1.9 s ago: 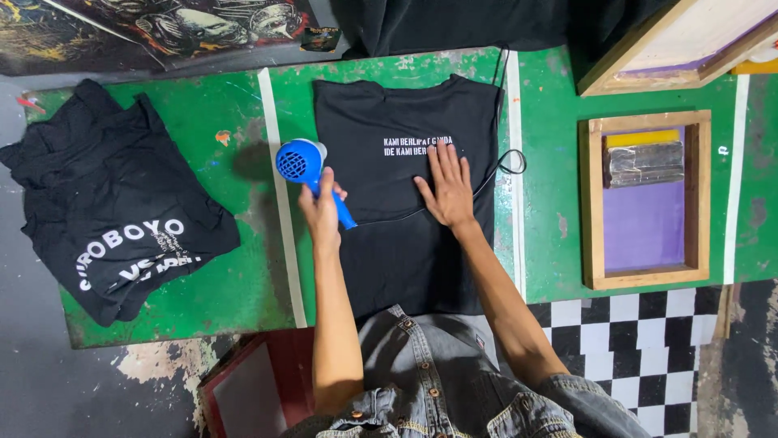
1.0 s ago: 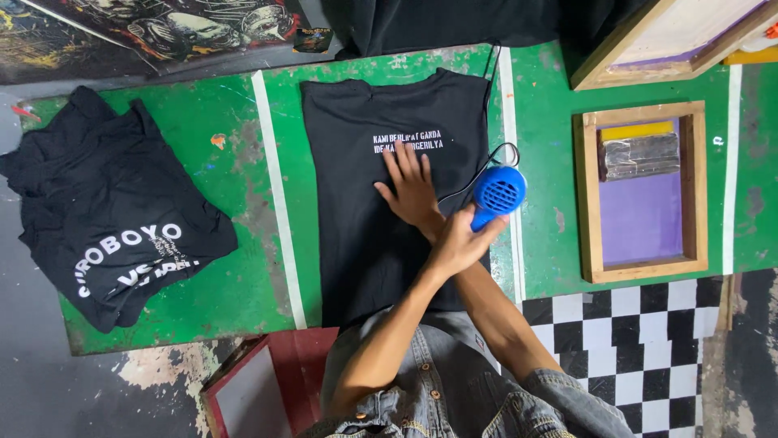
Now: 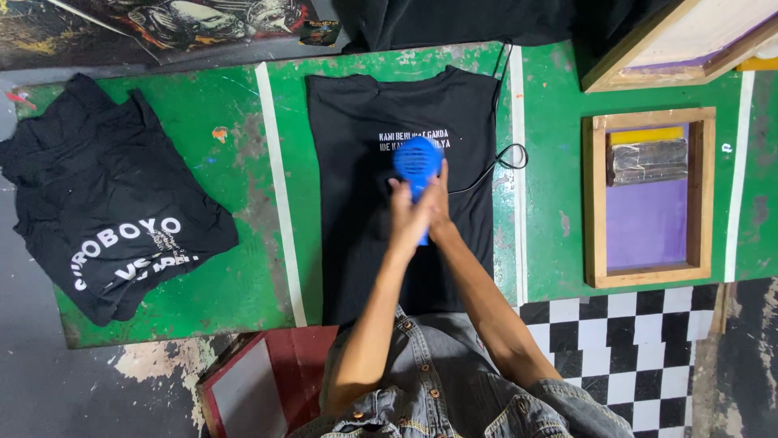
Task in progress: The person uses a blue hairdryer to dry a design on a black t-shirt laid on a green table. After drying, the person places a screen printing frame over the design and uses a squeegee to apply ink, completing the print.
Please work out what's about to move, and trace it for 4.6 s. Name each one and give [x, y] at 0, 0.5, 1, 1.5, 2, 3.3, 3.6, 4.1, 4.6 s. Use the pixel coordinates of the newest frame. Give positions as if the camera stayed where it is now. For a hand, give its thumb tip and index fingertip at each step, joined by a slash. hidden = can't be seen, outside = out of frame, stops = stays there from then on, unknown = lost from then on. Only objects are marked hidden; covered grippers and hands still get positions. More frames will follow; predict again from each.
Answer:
blue and white hairdryer: [417, 167] [467, 184] [307, 167] [463, 174] [350, 157] [378, 153] [303, 160] [464, 170] [394, 158]
left hand: [437, 180]/[431, 191] [479, 203]/[458, 197] [334, 170]/[336, 182] [471, 196]/[459, 203] [371, 169]/[370, 179] [399, 168]/[395, 179] [333, 163]/[335, 175] [478, 194]/[449, 176] [410, 174]/[407, 181]
right hand: [391, 188]/[405, 152] [375, 191]/[383, 156] [422, 169]/[441, 139] [390, 187]/[378, 152] [389, 184]/[395, 145] [415, 181]/[427, 144] [429, 168]/[443, 137] [367, 191]/[372, 155] [411, 199]/[419, 159]

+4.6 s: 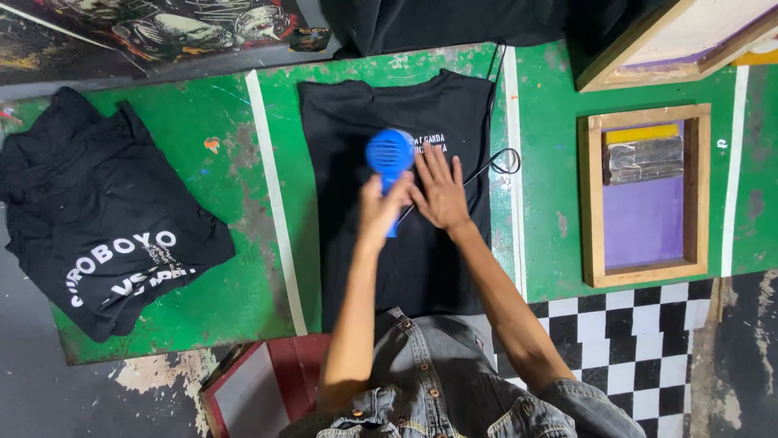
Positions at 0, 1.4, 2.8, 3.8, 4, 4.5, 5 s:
blue and white hairdryer: [390, 158] [352, 153] [362, 155] [489, 195] [445, 173] [332, 158] [389, 161]
left hand: [407, 174]/[404, 181] [377, 165]/[376, 176] [383, 171]/[381, 185] [493, 219]/[476, 232] [457, 200]/[448, 206] [353, 173]/[355, 184] [403, 178]/[402, 186]
right hand: [409, 198]/[416, 157] [420, 176]/[430, 144] [422, 168]/[436, 136] [369, 186]/[376, 151] [398, 182]/[401, 147] [429, 168]/[447, 137] [390, 185]/[400, 152]

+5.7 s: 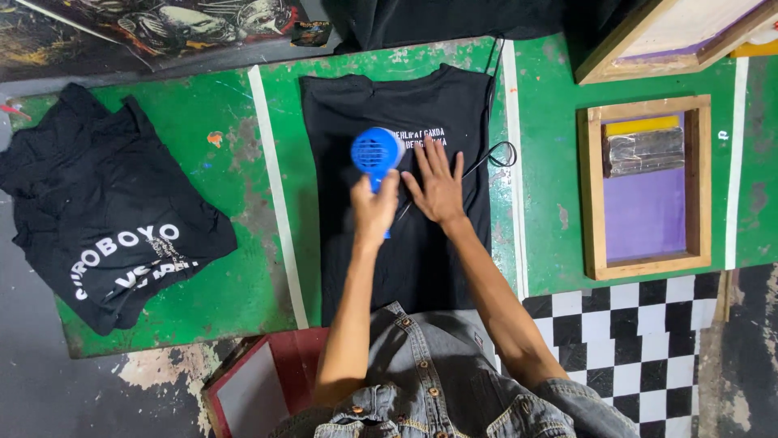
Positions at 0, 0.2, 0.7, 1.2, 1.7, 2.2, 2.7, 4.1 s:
blue and white hairdryer: [377, 156] [329, 151] [372, 157] [472, 183] [344, 153] [358, 153] [478, 184] [457, 176]
left hand: [391, 174]/[392, 180] [350, 168]/[352, 176] [389, 173]/[390, 182] [478, 202]/[467, 217] [364, 169]/[366, 180] [379, 170]/[380, 178] [485, 209]/[472, 216] [460, 196]/[449, 210]
right hand: [402, 176]/[414, 144] [421, 168]/[436, 139] [401, 161]/[415, 129] [363, 176]/[370, 141] [403, 164]/[413, 131] [411, 171]/[427, 138] [367, 185]/[376, 148] [362, 186]/[368, 149]

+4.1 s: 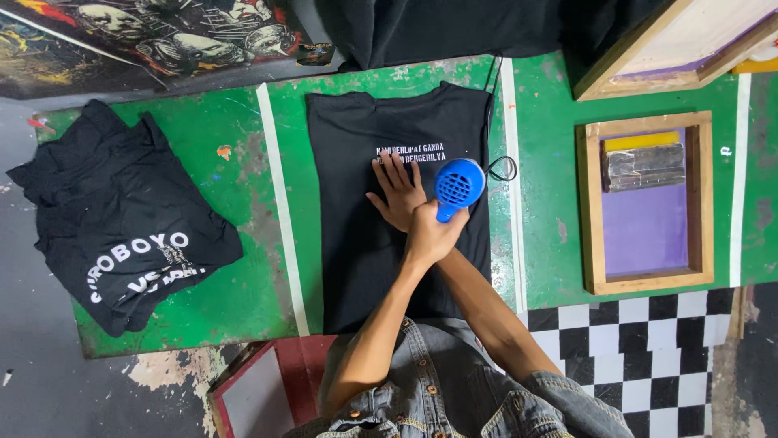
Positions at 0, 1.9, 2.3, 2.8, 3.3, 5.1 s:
blue and white hairdryer: [458, 187] [393, 169] [328, 166] [463, 188] [441, 177] [397, 166]
left hand: [462, 207]/[450, 221] [407, 187]/[404, 198] [347, 182]/[349, 192] [463, 208]/[444, 203] [444, 197]/[433, 180] [409, 183]/[403, 195]
right hand: [367, 197]/[373, 162] [410, 196]/[409, 164] [425, 177]/[440, 146] [375, 193]/[381, 160] [446, 196]/[421, 153] [406, 191]/[408, 164]

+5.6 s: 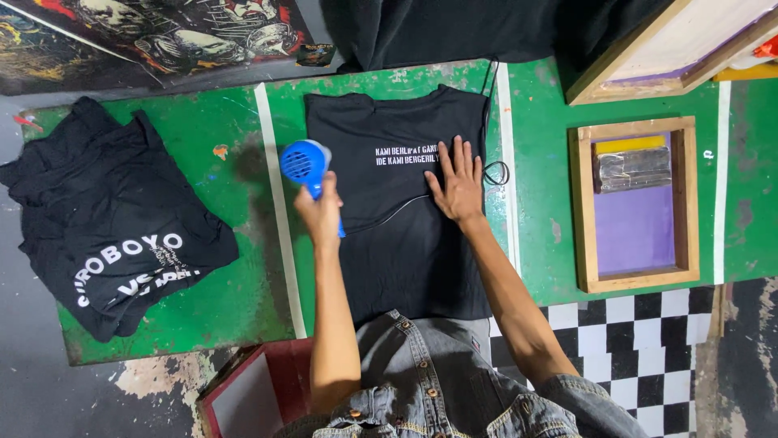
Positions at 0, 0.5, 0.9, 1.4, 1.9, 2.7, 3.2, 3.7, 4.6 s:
blue and white hairdryer: [306, 167] [523, 221] [479, 193] [303, 165] [453, 178] [354, 159] [375, 193] [426, 194] [502, 86]
left hand: [332, 176]/[334, 186] [518, 245]/[500, 245] [476, 213]/[460, 209] [328, 174]/[328, 187] [457, 200]/[443, 212] [373, 177]/[367, 186] [387, 205]/[379, 213] [433, 203]/[418, 207] [504, 96]/[485, 104]
right hand: [426, 174]/[439, 144] [369, 189]/[370, 158] [382, 190]/[383, 157] [434, 174]/[446, 144] [384, 187]/[385, 155] [425, 186]/[428, 155] [457, 194]/[469, 176] [482, 175]/[496, 175] [544, 124]/[539, 113]

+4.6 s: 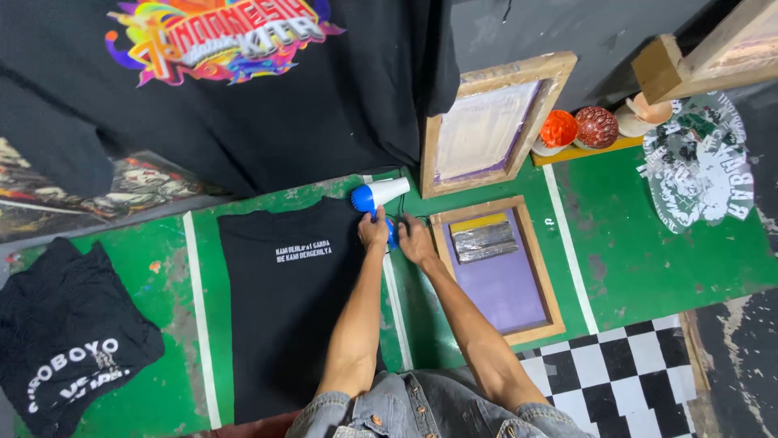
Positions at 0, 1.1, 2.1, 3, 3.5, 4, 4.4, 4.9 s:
purple screen printing frame with squeegee: [495, 270] [495, 270] [495, 270] [495, 270] [492, 285] [484, 286] [403, 290] [308, 295]
left hand: [380, 205]/[374, 212] [394, 289]/[378, 280] [433, 315]/[431, 305] [448, 297]/[427, 288] [447, 299]/[430, 289] [440, 302]/[420, 291] [366, 307]/[347, 299] [282, 309]/[268, 301]
right hand: [401, 223]/[402, 215] [447, 299]/[445, 292] [491, 332]/[488, 326] [524, 291]/[537, 276] [521, 295]/[529, 282] [519, 298]/[528, 283] [445, 295]/[453, 280] [354, 306]/[364, 294]

